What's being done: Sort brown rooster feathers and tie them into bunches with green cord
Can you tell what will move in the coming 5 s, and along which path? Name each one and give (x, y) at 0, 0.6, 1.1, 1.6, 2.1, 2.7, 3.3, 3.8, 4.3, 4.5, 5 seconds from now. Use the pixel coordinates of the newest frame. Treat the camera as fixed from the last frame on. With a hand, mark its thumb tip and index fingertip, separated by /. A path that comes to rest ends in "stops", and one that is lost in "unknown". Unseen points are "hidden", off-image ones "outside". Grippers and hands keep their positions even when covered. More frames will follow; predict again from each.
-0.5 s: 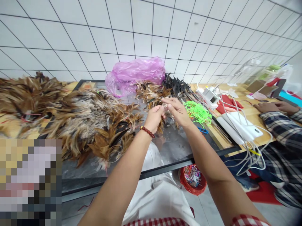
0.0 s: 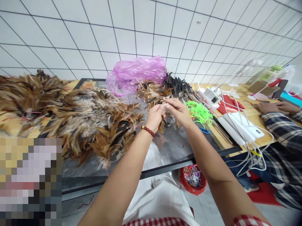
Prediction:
small bunch of brown feathers: (162, 116) (164, 116) (167, 117) (156, 120) (153, 121) (149, 123) (150, 123) (150, 123) (151, 123) (153, 122) (156, 121)
left hand: (165, 103)/(164, 111) (167, 105)/(167, 111) (172, 106)/(172, 113) (158, 108)/(159, 114) (154, 109)/(156, 116) (146, 109)/(149, 116) (147, 109)/(150, 116) (146, 109)/(150, 116) (149, 110)/(151, 116) (152, 109)/(155, 116) (158, 111)/(160, 119)
right hand: (166, 107)/(164, 102) (169, 104)/(168, 102) (170, 105)/(172, 108) (172, 109)/(171, 110) (168, 114)/(167, 117) (165, 115)/(164, 116) (157, 116)/(156, 116) (170, 106)/(167, 105) (160, 114)/(159, 114) (163, 109)/(164, 110) (158, 113)/(157, 114)

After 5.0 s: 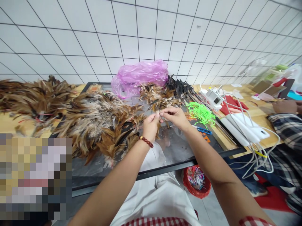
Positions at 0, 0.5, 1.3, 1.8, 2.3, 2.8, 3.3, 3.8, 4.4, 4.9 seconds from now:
small bunch of brown feathers: (158, 122) (161, 124) (154, 122) (155, 121) (156, 121) (156, 120) (147, 120) (152, 120) (154, 120) (158, 122)
left hand: (160, 112)/(162, 120) (166, 115)/(166, 121) (154, 110)/(156, 117) (156, 111)/(158, 114) (156, 110)/(157, 118) (158, 109)/(158, 117) (145, 108)/(148, 114) (153, 111)/(155, 116) (155, 111)/(157, 116) (163, 112)/(162, 119)
right hand: (160, 114)/(159, 115) (163, 115)/(163, 116) (170, 119)/(168, 121) (157, 115)/(162, 112) (156, 116)/(160, 111) (164, 110)/(164, 111) (158, 123)/(159, 123) (156, 117)/(157, 120) (156, 115)/(157, 113) (161, 114)/(159, 111)

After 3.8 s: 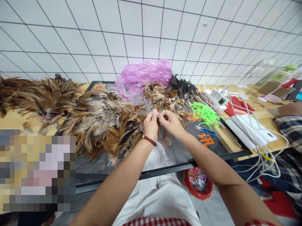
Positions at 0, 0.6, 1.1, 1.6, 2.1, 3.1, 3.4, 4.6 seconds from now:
small bunch of brown feathers: (156, 119) (158, 120) (162, 122) (159, 121) (158, 121) (160, 121) (161, 121) (166, 124)
left hand: (157, 110)/(159, 116) (159, 111)/(161, 116) (167, 112)/(166, 119) (161, 109)/(162, 118) (158, 109)/(160, 117) (162, 112)/(163, 117) (164, 110)/(163, 118) (170, 113)/(170, 120)
right hand: (160, 117)/(161, 120) (160, 114)/(161, 113) (165, 114)/(163, 111) (166, 115)/(168, 115) (171, 118)/(170, 118) (160, 121)/(163, 122) (161, 119)/(167, 117) (167, 113)/(168, 116)

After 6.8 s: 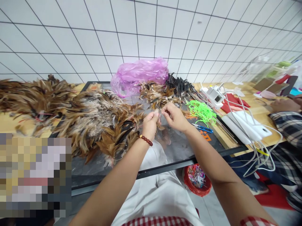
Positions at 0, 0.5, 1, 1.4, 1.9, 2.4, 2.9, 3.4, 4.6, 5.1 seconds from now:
left hand: (160, 110)/(160, 119) (162, 111)/(162, 119) (169, 114)/(168, 119) (156, 109)/(157, 117) (155, 107)/(156, 116) (160, 112)/(161, 121) (165, 111)/(164, 120) (156, 109)/(157, 117) (162, 111)/(162, 119) (156, 110)/(158, 117)
right hand: (163, 113)/(163, 115) (163, 110)/(163, 111) (163, 112)/(165, 115) (175, 114)/(177, 115) (174, 110)/(169, 111) (162, 115)/(161, 107) (168, 106)/(168, 109) (171, 119)/(167, 122) (172, 103)/(171, 104) (177, 115)/(178, 116)

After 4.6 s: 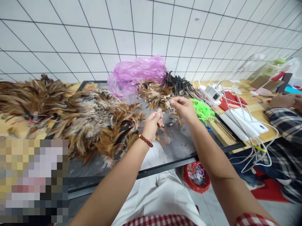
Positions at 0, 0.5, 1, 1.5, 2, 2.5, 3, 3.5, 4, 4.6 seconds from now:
small bunch of brown feathers: (159, 121) (155, 121) (155, 120) (156, 121) (161, 124) (161, 123) (154, 122) (155, 121) (154, 117) (157, 118)
left hand: (161, 110)/(161, 118) (155, 109)/(156, 116) (155, 108)/(157, 115) (158, 110)/(158, 116) (166, 112)/(164, 118) (164, 112)/(164, 118) (153, 111)/(155, 116) (155, 110)/(156, 115) unknown
right hand: (171, 102)/(170, 103) (175, 114)/(177, 115) (159, 115)/(160, 110) (155, 116)/(159, 111) (163, 113)/(162, 114) (162, 109)/(164, 112) (171, 110)/(167, 110) (167, 108)/(165, 108) (156, 113)/(162, 105) (157, 110)/(162, 102)

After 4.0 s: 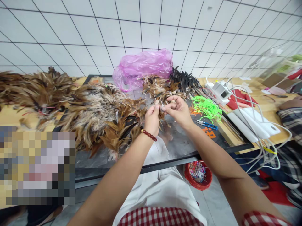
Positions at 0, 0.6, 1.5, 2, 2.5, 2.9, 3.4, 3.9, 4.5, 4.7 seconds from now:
small bunch of brown feathers: (159, 113) (163, 114) (166, 119) (168, 119) (168, 117) (166, 118) (165, 119) (159, 116) stops
blue thread snips: (208, 126) (208, 126) (208, 126) (208, 126) (208, 126) (208, 126) (209, 123) (178, 104) (174, 110) (174, 110)
right hand: (163, 108)/(169, 101) (163, 106)/(168, 97) (171, 108)/(165, 105) (169, 106)/(170, 107) (168, 105)/(168, 107) (165, 105)/(165, 106) (209, 127)/(207, 126) (176, 108)/(173, 102) (170, 113)/(165, 109) (170, 113)/(165, 109)

